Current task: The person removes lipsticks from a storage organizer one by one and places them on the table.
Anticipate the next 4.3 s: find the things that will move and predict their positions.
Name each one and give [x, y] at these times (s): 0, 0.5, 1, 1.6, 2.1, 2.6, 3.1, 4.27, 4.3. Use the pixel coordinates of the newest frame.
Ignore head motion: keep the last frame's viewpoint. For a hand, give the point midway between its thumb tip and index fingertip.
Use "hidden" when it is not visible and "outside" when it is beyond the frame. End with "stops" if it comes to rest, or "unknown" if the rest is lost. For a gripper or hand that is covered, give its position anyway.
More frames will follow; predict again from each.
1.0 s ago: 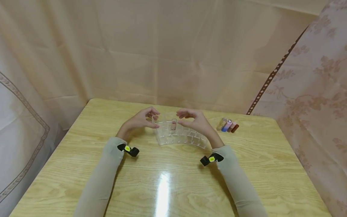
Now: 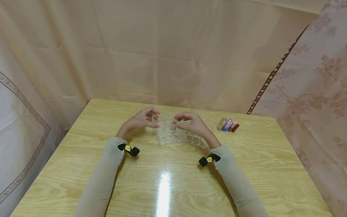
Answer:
clear lipstick tube with pink and gold interior: [173, 127] [174, 127] [174, 126] [175, 126] [175, 125] [176, 125] [176, 124] [180, 120] [181, 120]
right hand: [176, 121] [175, 123] [174, 123] [175, 123] [176, 122] [176, 122] [177, 121] [183, 117] [183, 117]

